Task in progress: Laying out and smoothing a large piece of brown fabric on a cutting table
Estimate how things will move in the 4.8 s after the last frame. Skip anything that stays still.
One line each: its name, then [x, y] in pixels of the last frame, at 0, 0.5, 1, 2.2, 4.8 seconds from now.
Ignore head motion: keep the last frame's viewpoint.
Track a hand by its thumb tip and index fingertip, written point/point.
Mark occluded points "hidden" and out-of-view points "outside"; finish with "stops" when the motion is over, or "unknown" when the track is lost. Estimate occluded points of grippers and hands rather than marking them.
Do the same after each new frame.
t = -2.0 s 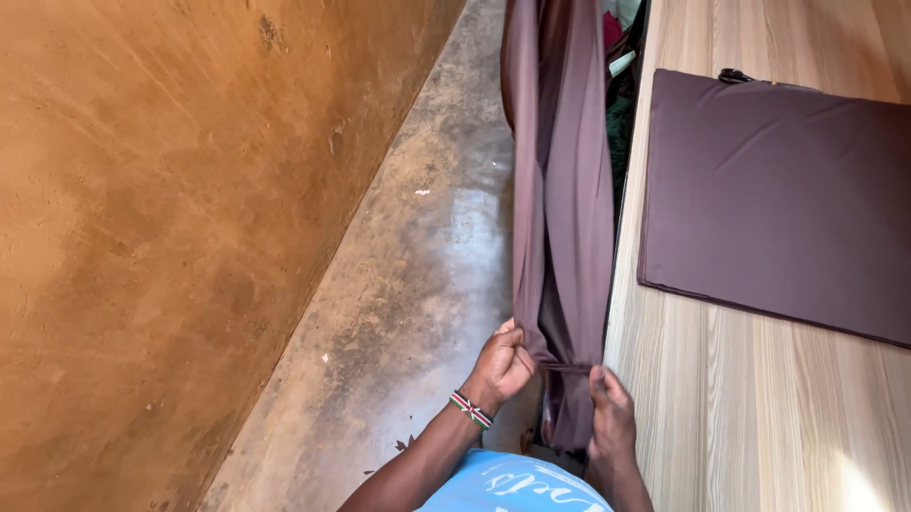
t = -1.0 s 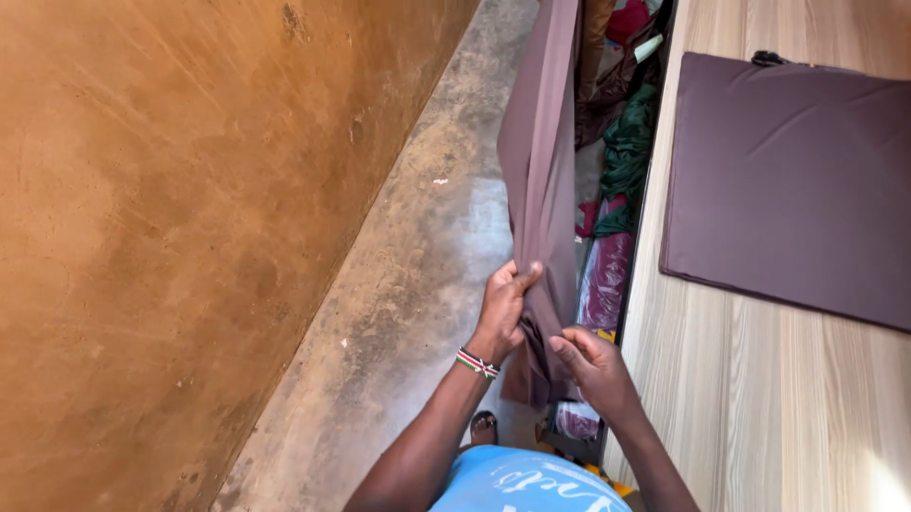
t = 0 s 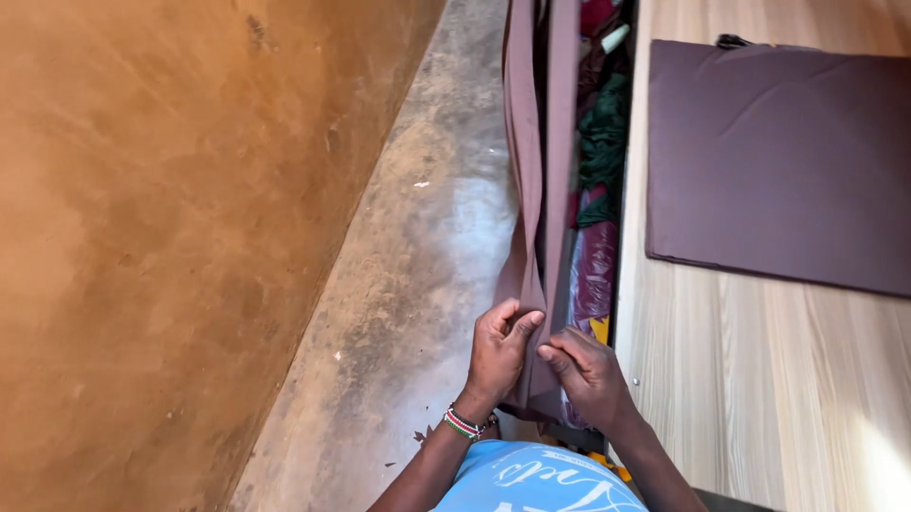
brown fabric piece: [541, 192] [539, 189] [531, 180] [523, 249] [563, 150]
left hand: [539, 311]/[531, 327] [541, 313]/[522, 337] [532, 327]/[535, 337] [520, 340]/[527, 334] [277, 246]/[280, 222]
right hand: [545, 348]/[550, 358] [561, 343]/[562, 348] [545, 353]/[543, 346] [530, 359]/[527, 351] [787, 327]/[787, 337]

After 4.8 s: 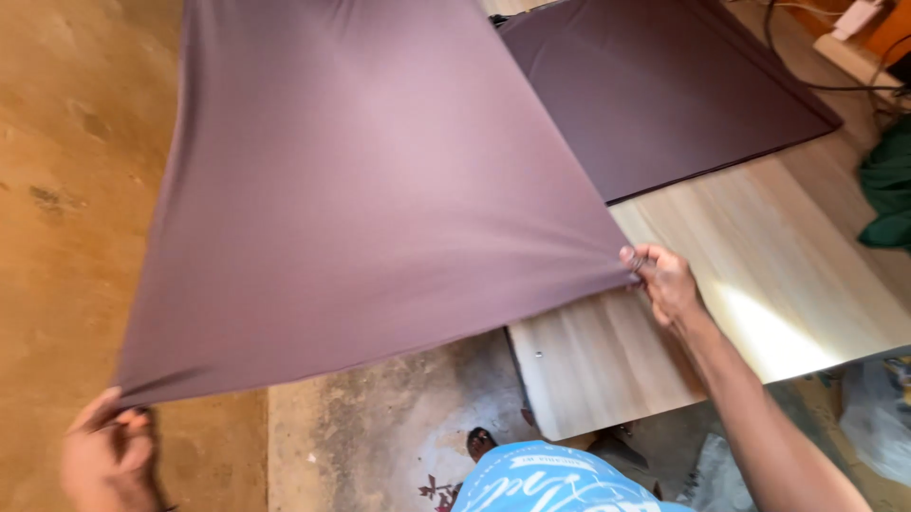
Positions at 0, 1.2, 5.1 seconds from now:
brown fabric piece: [363, 192] [586, 64] [628, 99]
left hand: [133, 417]/[124, 392] [439, 222]/[439, 221] [478, 228]/[477, 230]
right hand: [625, 251]/[630, 258] [757, 106]/[758, 110] unknown

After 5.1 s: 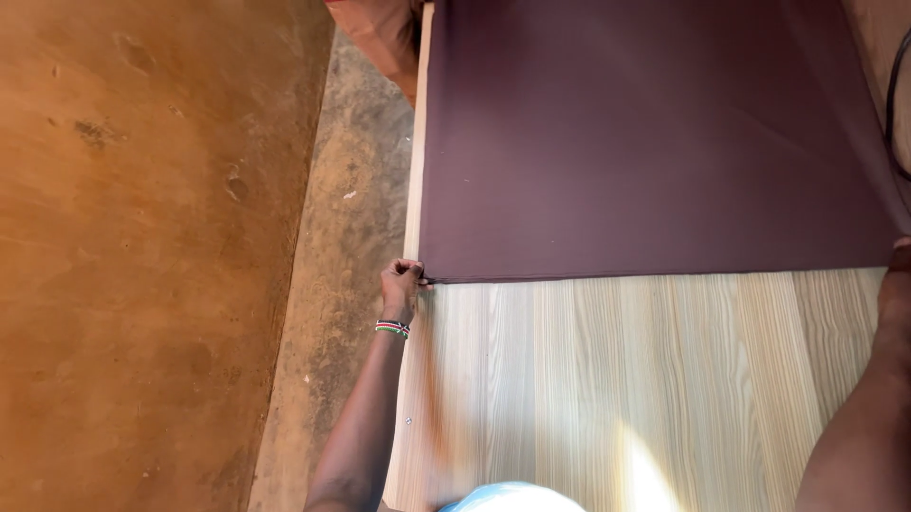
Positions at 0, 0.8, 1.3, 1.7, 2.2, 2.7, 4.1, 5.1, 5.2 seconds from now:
brown fabric piece: [648, 142] [656, 116] [655, 120] [643, 125] [637, 123] [627, 119] stops

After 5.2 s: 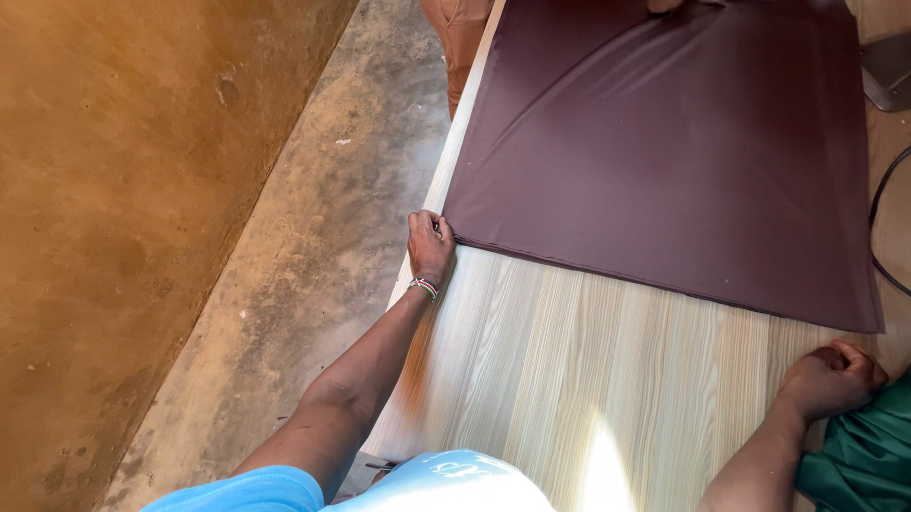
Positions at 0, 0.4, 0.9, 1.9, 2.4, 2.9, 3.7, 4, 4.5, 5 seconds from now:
brown fabric piece: [669, 151] [669, 152] [667, 151] [667, 152] [674, 152] [674, 162] [652, 168] [637, 135] stops
left hand: [440, 220]/[438, 222] [441, 221]/[438, 223] [442, 220]/[439, 223] [443, 220]/[440, 223] [443, 220]/[441, 223] [447, 218]/[441, 222] [442, 218]/[436, 208] [507, 227]/[504, 201] [410, 372]/[414, 368] [351, 381]/[360, 380]
right hand: [832, 357]/[836, 339] [835, 358]/[835, 340] [834, 354]/[837, 341] [838, 358]/[840, 341] [839, 357]/[841, 343] [841, 359]/[842, 344] [758, 370]/[756, 358] [755, 371]/[759, 360] [752, 364]/[755, 351] [470, 374]/[499, 363]

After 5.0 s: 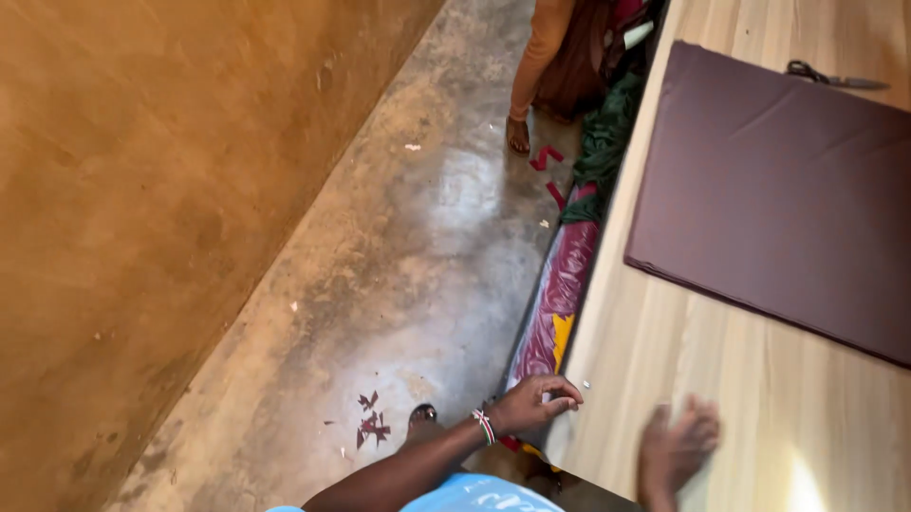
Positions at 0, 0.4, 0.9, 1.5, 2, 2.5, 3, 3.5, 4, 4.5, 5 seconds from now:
brown fabric piece: [584, 60] [584, 60] [489, 214] [480, 232] [476, 238] [430, 250] [509, 239] [510, 196] [505, 203] [505, 218] [533, 220]
left hand: [575, 402]/[580, 402] [466, 319]/[469, 329] [447, 270]/[465, 268] [344, 334]/[359, 334] [362, 305]/[368, 324] [205, 255]/[181, 291] [335, 255]/[336, 269] [478, 282]/[502, 271] [469, 365]/[455, 358] [372, 277]/[372, 265] [509, 297]/[512, 286]
right hand: [666, 407]/[694, 400] [507, 401]/[536, 375] [614, 238]/[527, 220] [486, 365]/[491, 353] [494, 377]/[482, 372] [519, 415]/[520, 405] [574, 451]/[560, 415] [419, 445]/[435, 464] [488, 367]/[493, 353] [606, 314]/[612, 296] [543, 329]/[537, 319]

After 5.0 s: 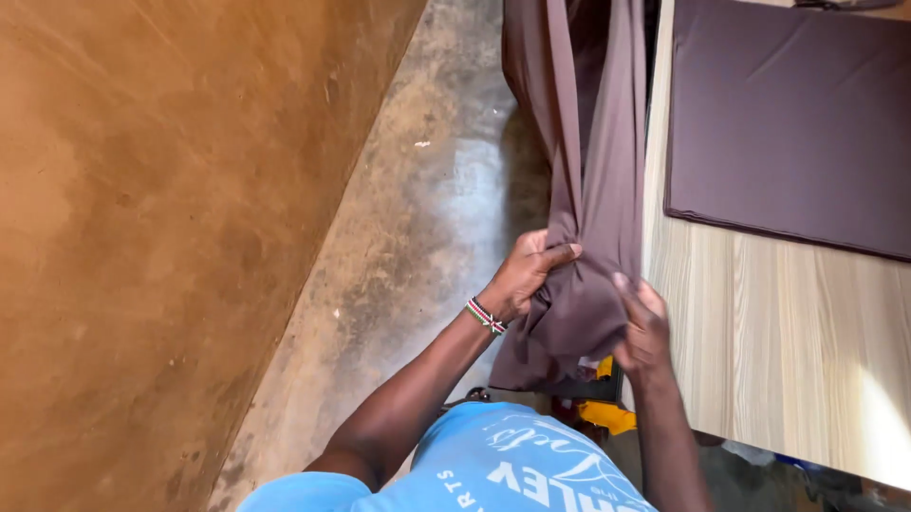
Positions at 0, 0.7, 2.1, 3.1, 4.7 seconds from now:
brown fabric piece: [581, 185] [533, 172] [533, 161] [542, 167] [395, 101]
left hand: [581, 255]/[582, 245] [547, 268]/[539, 265] [526, 291]/[531, 291] [509, 308]/[507, 311] unknown
right hand: [622, 278]/[612, 272] [544, 291]/[551, 292] [529, 311]/[533, 306] [502, 339]/[499, 335] [617, 359]/[617, 358]

